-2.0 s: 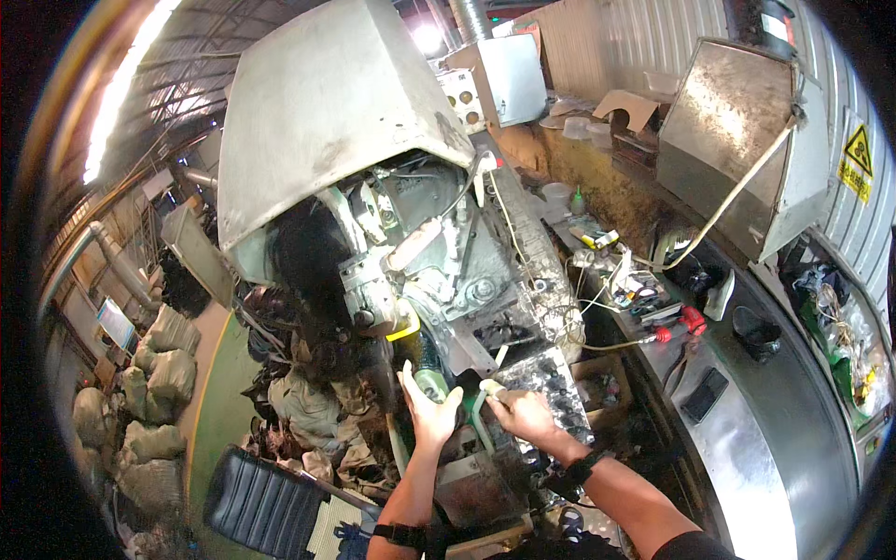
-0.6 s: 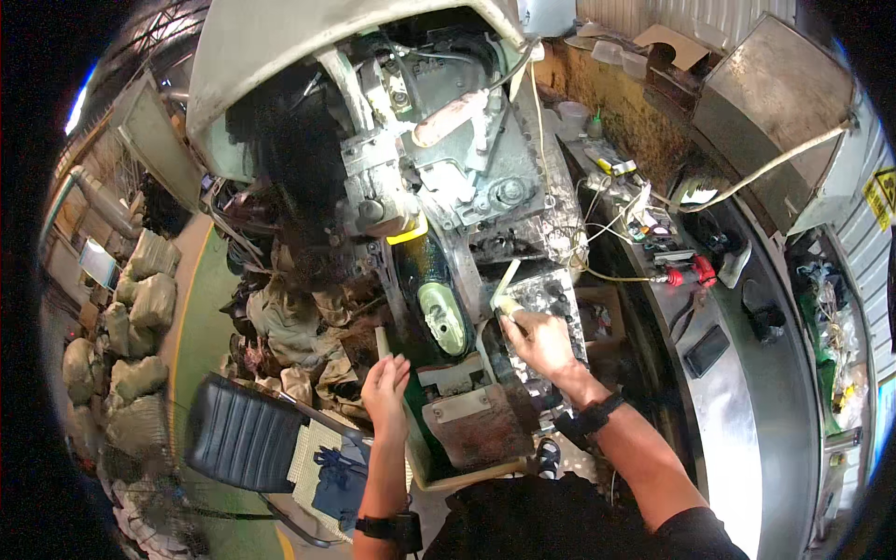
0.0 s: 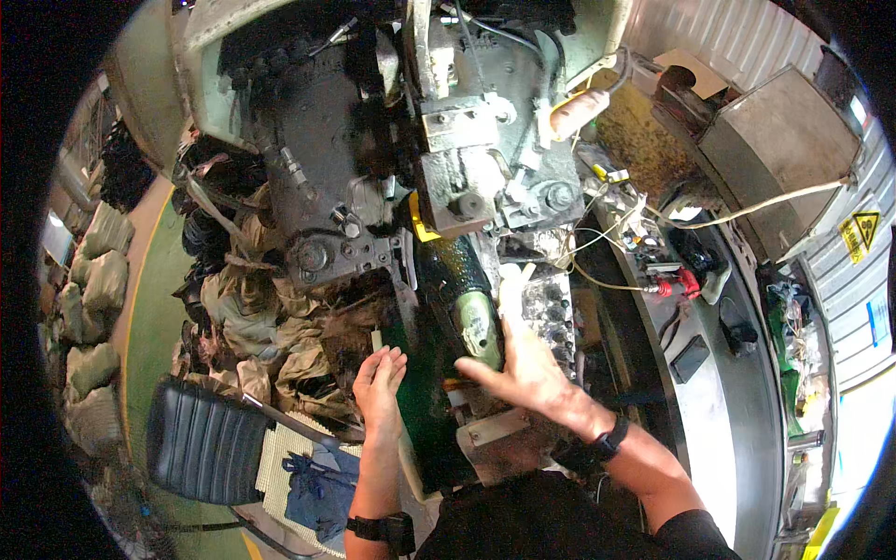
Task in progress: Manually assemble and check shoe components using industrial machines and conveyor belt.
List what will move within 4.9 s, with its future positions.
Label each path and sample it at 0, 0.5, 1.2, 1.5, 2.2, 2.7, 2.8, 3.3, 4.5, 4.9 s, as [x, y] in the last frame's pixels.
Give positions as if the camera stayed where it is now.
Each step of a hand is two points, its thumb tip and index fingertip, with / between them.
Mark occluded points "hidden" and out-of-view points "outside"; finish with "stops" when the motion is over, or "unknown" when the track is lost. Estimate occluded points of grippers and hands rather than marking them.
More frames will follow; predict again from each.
black shoe on green last with white insole: [463, 301] [455, 295] [570, 436] [602, 444] [669, 474] [737, 461] [735, 475] [747, 533] [746, 542] [746, 542]
glossy black shoe upper: [738, 328] [738, 328] [738, 328] [738, 328] [738, 328] [738, 328] [738, 328] [738, 328] [719, 441] [712, 471]
green shoe last with white insole: [715, 284] [715, 284] [715, 284] [715, 284] [715, 284] [715, 284] [715, 284] [715, 284] [715, 284] [724, 321]
left hand: [383, 357]/[386, 350] [390, 333]/[394, 326] [531, 399]/[557, 377] [586, 403]/[593, 382] [679, 428]/[686, 404] [747, 427]/[745, 413] [749, 447]/[750, 431] [648, 415]/[644, 405] [700, 335]/[701, 312] [706, 337]/[721, 316]
right hand: [469, 361]/[508, 285] [456, 356]/[493, 285] [631, 349]/[611, 322] [638, 373]/[642, 358] [720, 432]/[715, 385] [760, 444]/[768, 429] [762, 462]/[769, 453] [750, 528]/[754, 536] [718, 475]/[710, 464] [705, 510]/[696, 499]

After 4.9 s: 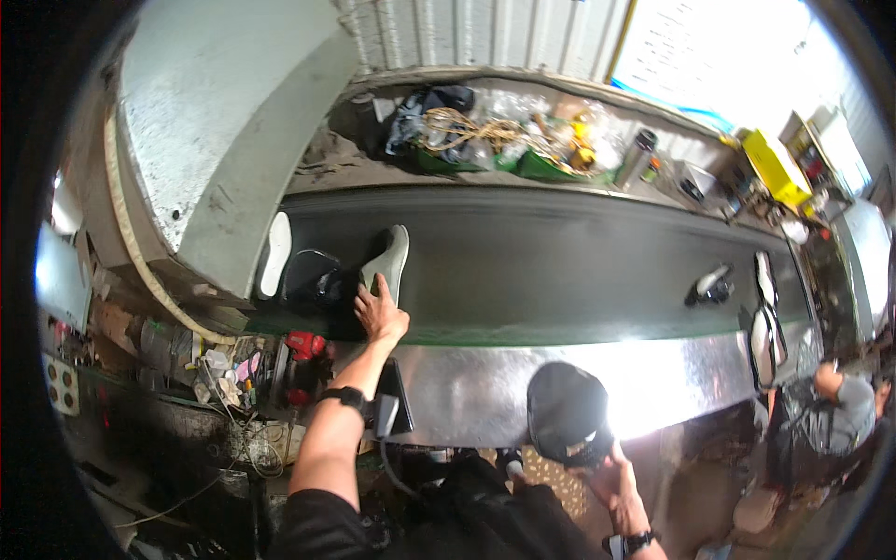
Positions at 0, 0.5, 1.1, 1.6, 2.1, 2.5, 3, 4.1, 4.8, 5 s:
glossy black shoe upper: [568, 413] [582, 364] [501, 397] [522, 420] [512, 421] [451, 496] outside outside outside outside
green shoe last with white insole: [386, 269] [516, 393] [524, 429] [541, 444] [542, 454] [493, 544] outside outside outside outside
left hand: [393, 314]/[375, 277] [536, 447]/[550, 441] [475, 347]/[469, 349] [508, 377]/[479, 367] [484, 378]/[467, 382] [386, 470]/[377, 472] outside outside outside outside
right hand: [617, 437]/[597, 429] [633, 403]/[612, 397] [538, 472]/[533, 457] [541, 477]/[554, 439] [544, 480]/[551, 430] [466, 484]/[461, 450] outside outside outside outside

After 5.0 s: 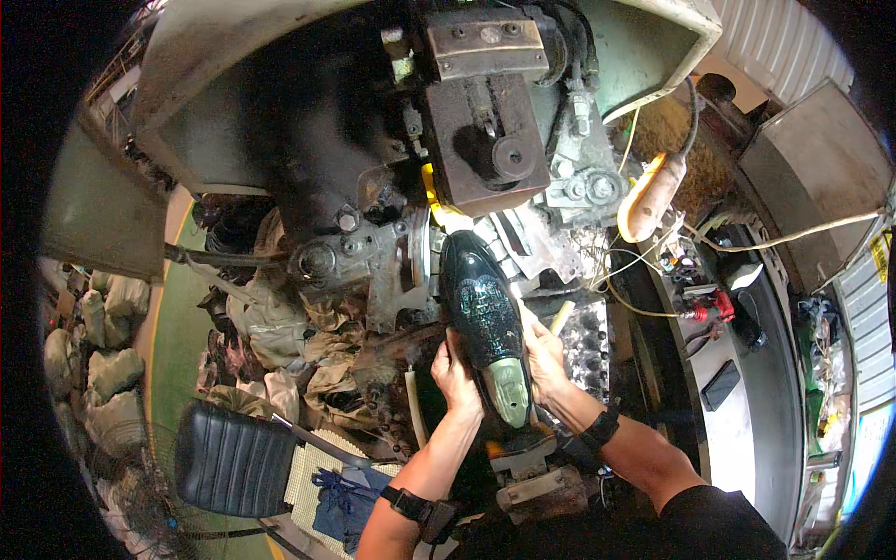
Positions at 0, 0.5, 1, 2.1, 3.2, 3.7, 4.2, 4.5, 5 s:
glossy black shoe upper: [482, 302] [479, 298] [479, 298] [479, 298] [465, 310] [466, 313] stops
green shoe last with white insole: [505, 381] [505, 383] [505, 383] [505, 383] [488, 366] [484, 368] stops
left hand: [449, 332]/[468, 329] [428, 343]/[429, 337] [391, 430]/[383, 416] [437, 391]/[412, 367] [519, 370]/[453, 333] unknown
right hand: [524, 317]/[513, 307] [553, 323]/[544, 315] [634, 339]/[626, 337] [581, 364]/[579, 354] [571, 370]/[569, 367] [571, 370]/[569, 368] [568, 368]/[567, 366] [567, 370]/[567, 364] [559, 379]/[563, 361]

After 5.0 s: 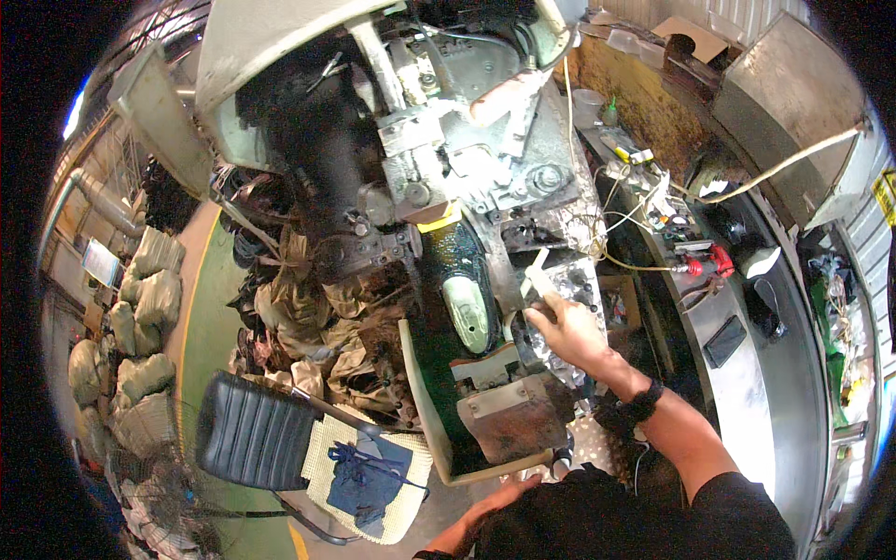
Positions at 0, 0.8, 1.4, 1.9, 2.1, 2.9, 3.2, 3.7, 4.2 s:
glossy black shoe upper: [455, 262] [480, 249] [641, 349] [752, 428] [792, 480] [785, 531] stops
green shoe last with white insole: [466, 309] [497, 287] [641, 352] [752, 428] [791, 477] [803, 519] stops
glossy black shoe upper: [764, 308] [764, 308] [764, 308] [764, 308] [764, 308] [764, 308] [764, 308] [812, 349] [788, 440]
left hand: [542, 475]/[536, 472] [550, 474]/[563, 467] [553, 491]/[568, 491] [614, 487]/[607, 495] [634, 487]/[624, 493] [678, 463]/[659, 468] [671, 445]/[653, 453] [674, 440]/[657, 455] [732, 417]/[725, 419]
right hand: [533, 314]/[540, 301] [488, 320]/[529, 252] [696, 385]/[658, 378] [762, 464]/[752, 452] [792, 496]/[789, 494] [755, 434]/[763, 431] [771, 382]/[778, 389] [794, 377]/[798, 387] [745, 501]/[742, 494]

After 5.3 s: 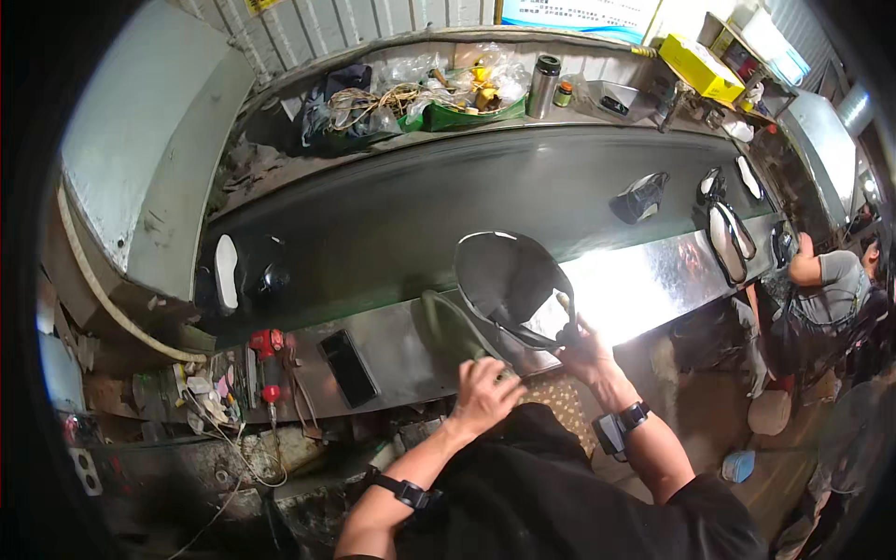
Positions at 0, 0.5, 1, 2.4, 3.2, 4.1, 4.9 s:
glossy black shoe upper: [514, 287] [508, 311] [470, 341] [403, 459] outside outside outside
green shoe last with white insole: [459, 333] [487, 354] [497, 370] [465, 477] outside outside outside
left hand: [508, 384]/[510, 380] [475, 295]/[451, 307] [439, 292]/[441, 300] [339, 428]/[326, 436] outside outside outside
right hand: [580, 311]/[558, 308] [583, 328]/[556, 326] [519, 410]/[510, 395] [412, 433]/[406, 427] outside outside outside

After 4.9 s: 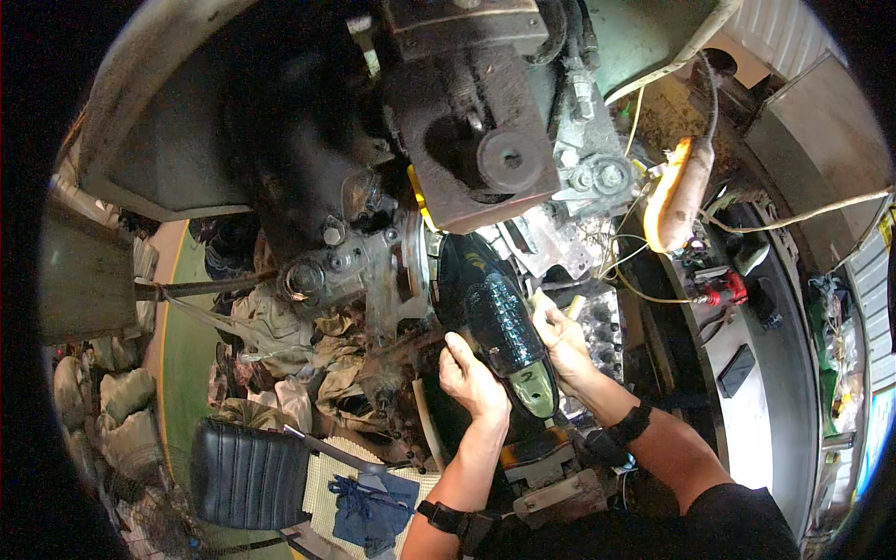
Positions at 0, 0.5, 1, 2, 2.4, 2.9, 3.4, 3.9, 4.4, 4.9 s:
glossy black shoe upper: [487, 305] [483, 308] [490, 310] [491, 297] [544, 328] [580, 354] [545, 345] [489, 298] [482, 297] [487, 303]
green shoe last with white insole: [529, 385] [528, 389] [533, 396] [534, 380] [598, 407] [629, 433] [603, 429] [528, 383] stops
left hand: [449, 337]/[474, 351] [446, 334]/[471, 349] [452, 343]/[475, 337] [462, 331]/[480, 318] [409, 353]/[408, 346] [391, 318]/[388, 315] [359, 338]/[358, 334] [456, 333]/[469, 324] [450, 330]/[469, 337] [454, 338]/[475, 343]
right hand: [533, 315]/[530, 301] [533, 316]/[530, 299] [537, 330]/[533, 310] [533, 318]/[525, 300] [584, 352]/[568, 338] [618, 366]/[595, 360] [583, 362]/[566, 353] [528, 314]/[521, 306] [524, 310]/[521, 303] [528, 320]/[519, 308]

